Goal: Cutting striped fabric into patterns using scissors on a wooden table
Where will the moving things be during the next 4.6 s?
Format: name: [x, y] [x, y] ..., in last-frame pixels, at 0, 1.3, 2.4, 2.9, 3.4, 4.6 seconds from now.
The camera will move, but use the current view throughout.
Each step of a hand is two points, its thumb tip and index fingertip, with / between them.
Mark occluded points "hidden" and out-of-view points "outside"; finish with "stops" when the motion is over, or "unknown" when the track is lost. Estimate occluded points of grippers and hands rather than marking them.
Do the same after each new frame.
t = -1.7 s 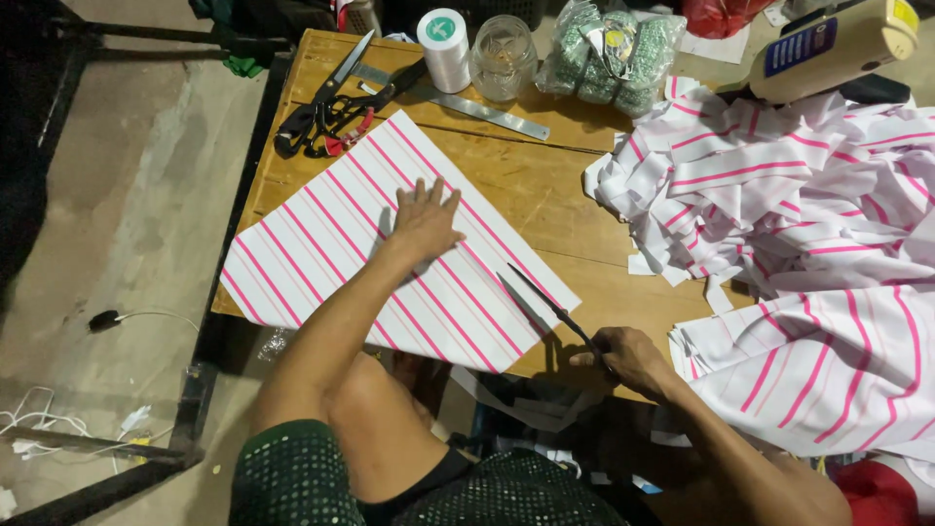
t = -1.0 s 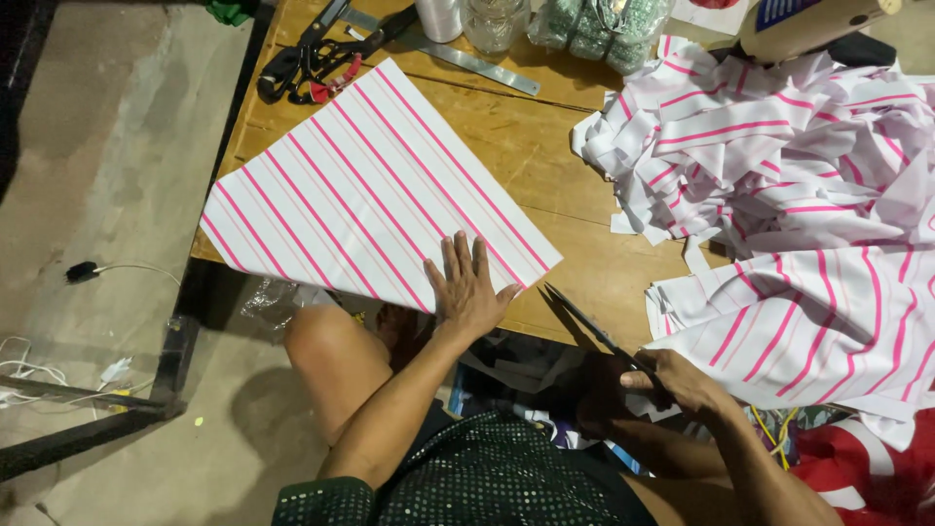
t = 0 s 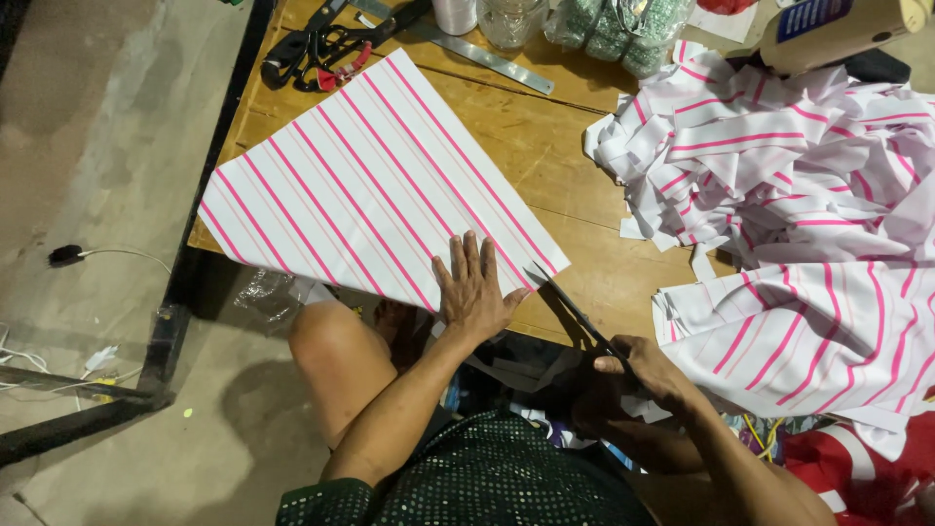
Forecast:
black-handled tailor scissors: [584, 323] [572, 308] [557, 288] [549, 281] [546, 273] [526, 252]
left hand: [530, 291]/[487, 241] [532, 295]/[489, 242] [536, 301]/[493, 244] [535, 305]/[494, 249] [522, 316]/[497, 255] [530, 333]/[504, 267]
right hand: [593, 362]/[608, 365] [571, 344]/[590, 350] [554, 329]/[573, 338] [547, 315]/[568, 327] [549, 304]/[568, 316] [524, 278]/[544, 289]

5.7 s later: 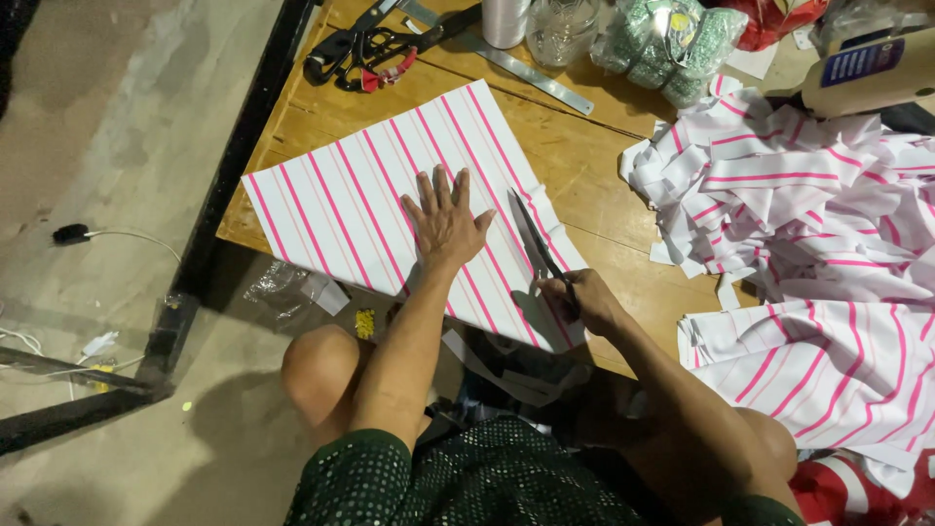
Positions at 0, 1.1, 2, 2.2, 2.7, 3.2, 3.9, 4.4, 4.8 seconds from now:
black-handled tailor scissors: [548, 257] [527, 216] [519, 187] [516, 183] [517, 184] [512, 166] [497, 153] [493, 136] [488, 123]
left hand: [492, 214]/[462, 173] [494, 216]/[464, 173] [494, 215]/[464, 172] [493, 215]/[463, 173] [465, 156]/[438, 117] [468, 156]/[446, 120] stops
right hand: [536, 282]/[555, 299] [526, 246]/[545, 262] [512, 223]/[527, 240] [510, 222]/[527, 237] [510, 228]/[522, 241] [499, 210]/[513, 227] [499, 198]/[511, 212] [488, 184]/[507, 201] [486, 171]/[502, 188]

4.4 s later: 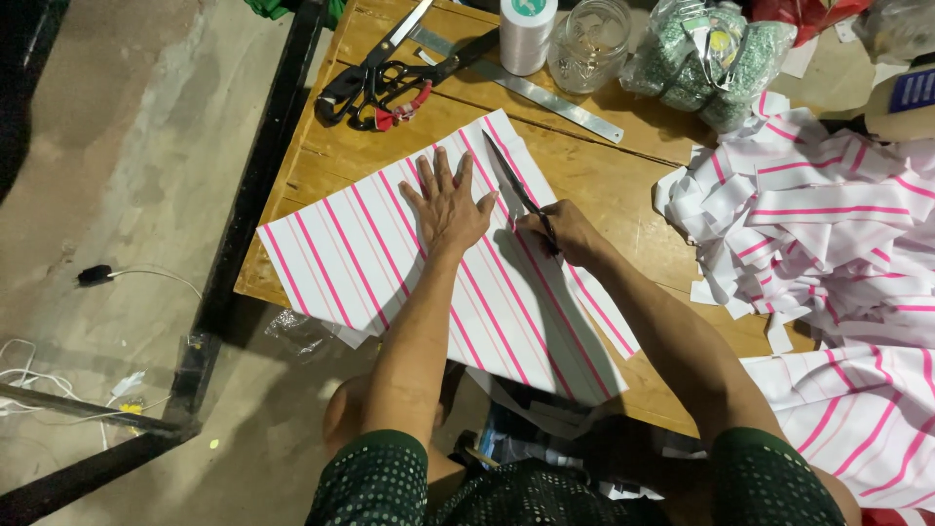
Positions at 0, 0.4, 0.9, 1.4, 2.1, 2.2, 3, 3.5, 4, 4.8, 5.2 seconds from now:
black-handled tailor scissors: [526, 199] [521, 187] [514, 178] [601, 251] [649, 282] [652, 285] [686, 318] [732, 374] [732, 374] [732, 374] [706, 361]
pink-striped white fabric panel: [435, 254] [434, 253] [435, 252] [438, 252] [453, 252] [443, 251] [443, 251] [443, 251] [443, 261] [452, 248] [455, 253]
narrow striped fabric strip: hidden [591, 262] [591, 262] [591, 262] [591, 262] [626, 258] outside [704, 396] [774, 309] hidden hidden
left hand: [493, 195]/[466, 155] [492, 196]/[466, 155] [491, 193]/[466, 154] [490, 185]/[463, 148] [532, 187]/[510, 168] [564, 230]/[544, 191] [593, 256]/[588, 256] [598, 308]/[602, 296] [491, 259]/[487, 223] [467, 253]/[446, 185] [479, 252]/[461, 191]
right hand: [513, 221]/[534, 237] [511, 208]/[529, 224] [506, 201]/[518, 216] [608, 292]/[612, 291] [660, 319]/[663, 304] [659, 319]/[662, 304] [639, 326]/[642, 280] [615, 302]/[610, 294] [705, 259]/[724, 232] [607, 337]/[589, 314] [660, 333]/[673, 315]

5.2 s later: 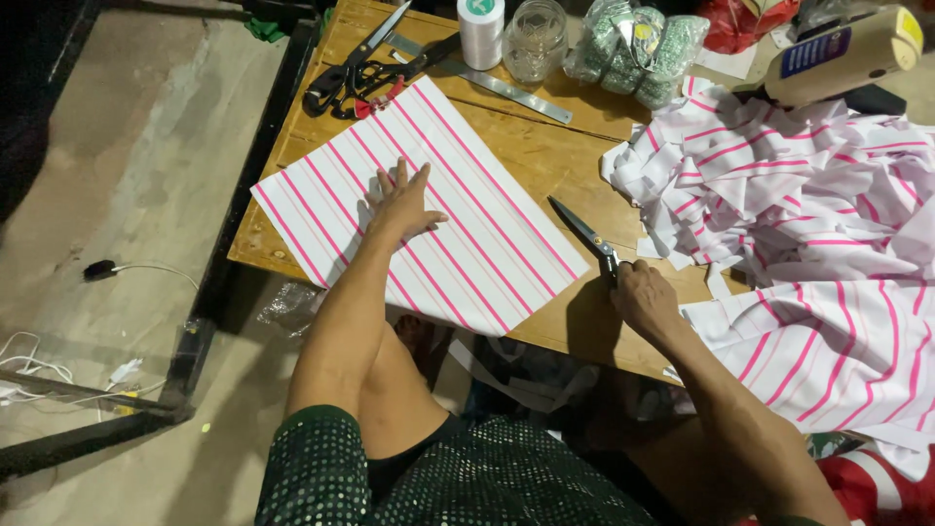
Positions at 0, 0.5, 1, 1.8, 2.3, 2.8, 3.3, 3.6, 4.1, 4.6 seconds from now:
black-handled tailor scissors: [602, 251] [613, 261] [652, 328] [612, 342] [597, 334] [572, 328] [564, 326] [549, 326] [542, 315] [540, 297]
left hand: [443, 219]/[426, 167] [536, 282]/[533, 274] [542, 296]/[540, 297] [547, 298]/[547, 299] [546, 298]/[547, 300] [546, 300]/[547, 303] [546, 302]/[547, 305] [549, 305]/[549, 308] [554, 308]/[551, 310] [559, 312]/[550, 313]
right hand: [614, 294]/[625, 278] [608, 291]/[625, 271] [631, 354]/[641, 359] [611, 359]/[635, 371] [614, 358]/[634, 373] [588, 355]/[604, 364] [597, 350]/[615, 365] [580, 339]/[602, 356] [579, 334]/[602, 345] [570, 318]/[594, 331]

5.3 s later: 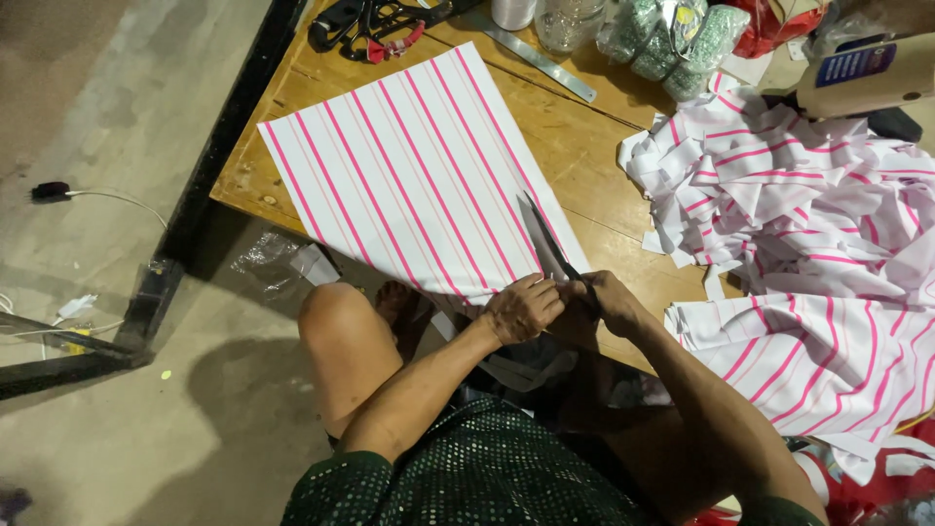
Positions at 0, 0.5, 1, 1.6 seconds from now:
black-handled tailor scissors: [561, 259] [555, 247] [551, 238] [551, 236]
left hand: [560, 306]/[553, 308] [563, 313]/[551, 313] [563, 318]/[557, 316] [495, 182]/[454, 126]
right hand: [562, 286]/[574, 300] [554, 274]/[567, 287] [546, 260]/[558, 272] [542, 261]/[557, 274]

